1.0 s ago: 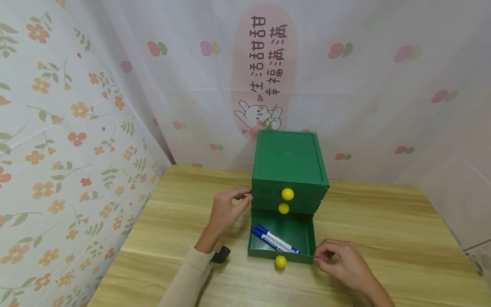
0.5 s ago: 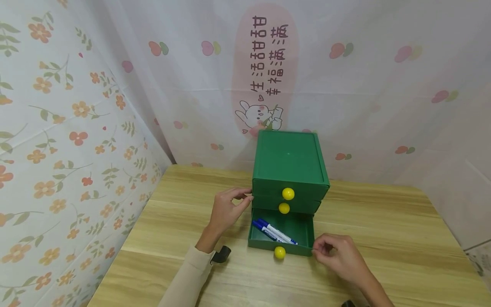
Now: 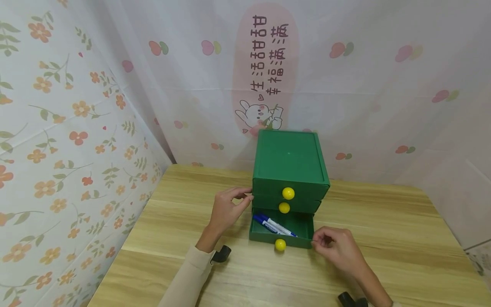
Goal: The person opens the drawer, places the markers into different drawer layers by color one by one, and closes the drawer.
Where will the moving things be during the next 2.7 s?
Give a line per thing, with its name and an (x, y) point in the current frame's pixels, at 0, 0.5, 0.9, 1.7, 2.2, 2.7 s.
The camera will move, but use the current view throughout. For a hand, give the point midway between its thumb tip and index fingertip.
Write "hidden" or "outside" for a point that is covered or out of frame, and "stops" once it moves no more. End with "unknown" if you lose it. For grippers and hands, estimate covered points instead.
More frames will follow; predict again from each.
green drawer with yellow knob: (282, 231) (282, 227) (282, 223) (282, 221) stops
right hand: (317, 244) (316, 235) (315, 227) (318, 223) (293, 233) (286, 230)

